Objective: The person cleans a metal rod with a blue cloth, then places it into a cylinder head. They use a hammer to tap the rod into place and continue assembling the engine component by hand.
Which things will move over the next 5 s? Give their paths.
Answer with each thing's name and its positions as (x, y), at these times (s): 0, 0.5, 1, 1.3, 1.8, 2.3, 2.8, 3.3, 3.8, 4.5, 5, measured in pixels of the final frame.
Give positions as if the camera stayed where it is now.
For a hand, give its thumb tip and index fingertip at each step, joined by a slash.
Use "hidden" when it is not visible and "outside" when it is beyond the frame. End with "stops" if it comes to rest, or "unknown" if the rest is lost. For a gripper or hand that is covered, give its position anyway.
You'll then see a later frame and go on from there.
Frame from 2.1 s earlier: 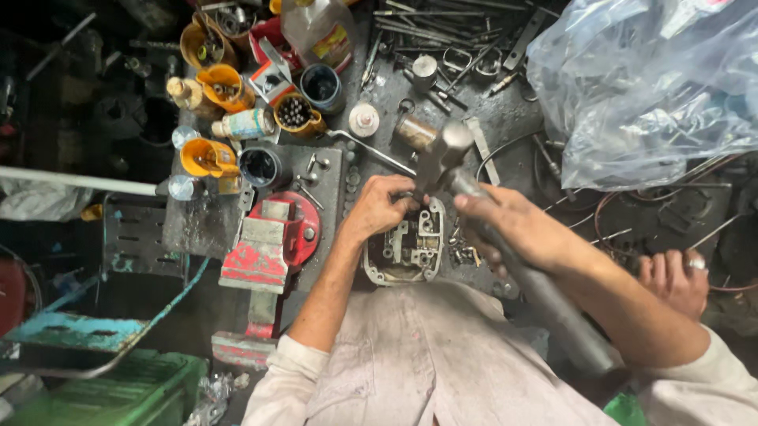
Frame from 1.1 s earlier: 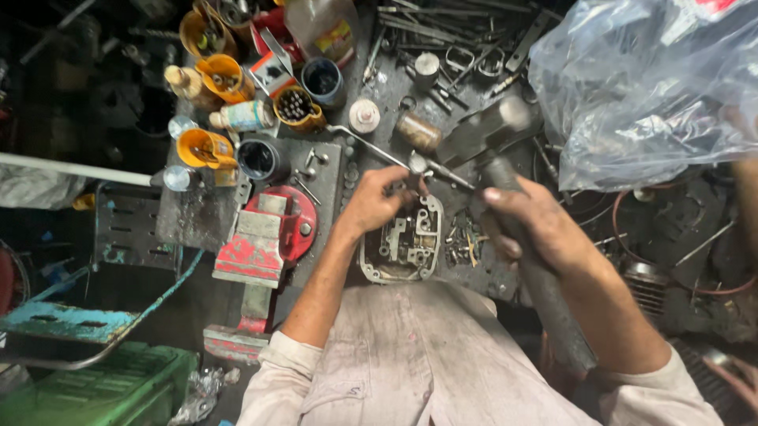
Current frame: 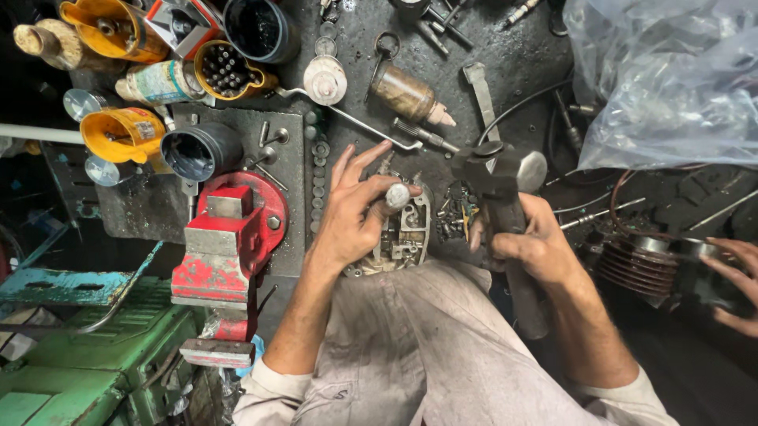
steel hammer: (507, 225) (494, 251) outside (485, 254) outside (511, 282) (515, 246) (511, 285) (499, 242) (484, 242) (483, 277)
steel punch rod: (396, 199) (404, 189) (407, 179) (401, 186) (403, 180) (403, 188) (405, 189) (372, 174) (296, 208) (395, 225) (394, 210)
left hand: (397, 199)/(408, 187) (391, 201)/(414, 184) (387, 192)/(408, 177) (389, 196)/(406, 187) (387, 197)/(396, 180) (384, 205)/(406, 198) (389, 206)/(406, 197) (374, 193)/(390, 184) (313, 222)/(319, 195) (376, 223)/(386, 210) (386, 224)/(396, 209)
right hand: (499, 248)/(481, 226) (471, 260)/(472, 242) outside (448, 234)/(449, 241) outside/(700, 354) (501, 268)/(487, 269) (473, 235)/(482, 227) (493, 297)/(483, 277) (494, 253)/(481, 235) (479, 257)/(469, 241) (477, 288)/(465, 272)

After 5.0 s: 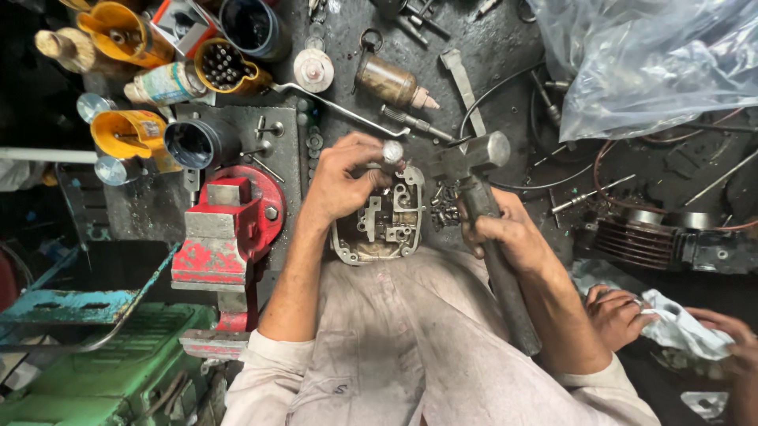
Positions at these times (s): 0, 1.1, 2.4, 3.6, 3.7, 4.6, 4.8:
steel hammer: (486, 219) (467, 197) (506, 181) (489, 83) stops
steel punch rod: (391, 159) (391, 153) (310, 181) (330, 156) (329, 147) (318, 158) (316, 160)
aluminium cylinder head: (378, 219) (378, 219) (378, 219) (378, 219) (378, 219) (348, 210) (363, 228)
left hand: (384, 175)/(392, 156) (384, 178)/(398, 163) (300, 195)/(301, 181) (317, 184)/(321, 149) (322, 171)/(319, 148) (316, 249)/(294, 229) (348, 263)/(318, 239)
right hand: (480, 231)/(467, 218) (449, 185)/(454, 209) (487, 154)/(485, 172) (476, 117)/(483, 91) (459, 162)/(459, 144) (426, 219)/(410, 183) (416, 224)/(403, 196)

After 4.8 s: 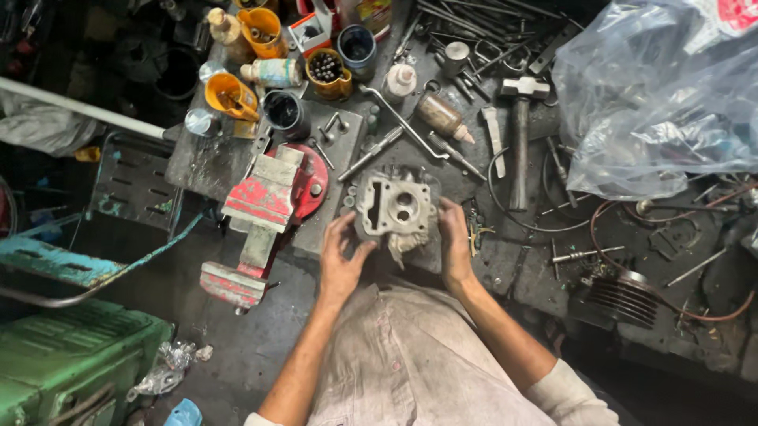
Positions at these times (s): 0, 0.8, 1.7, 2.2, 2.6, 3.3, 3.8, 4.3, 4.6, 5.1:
aluminium cylinder head: (398, 211) (392, 216) (392, 218) (389, 217) (389, 218) (383, 237) (383, 241) stops
small engine valve: (328, 136) hidden (402, 215) (402, 223) (399, 231) (395, 244) hidden hidden hidden hidden
left hand: (374, 243)/(354, 213) (338, 241)/(344, 228) (391, 260)/(347, 203) (388, 248)/(346, 191) (389, 250)/(348, 192) (374, 270)/(339, 214) (372, 254)/(373, 242) (378, 264)/(380, 252) (385, 271)/(387, 250) (384, 272)/(383, 252)
right hand: (448, 211)/(438, 195) (360, 111)/(363, 101) (406, 225)/(416, 202) (413, 239)/(405, 215) (405, 239)/(400, 222) (414, 251)/(427, 216) (403, 263)/(397, 241) (413, 270)/(394, 246) (402, 267)/(398, 245) (395, 264)/(394, 250)

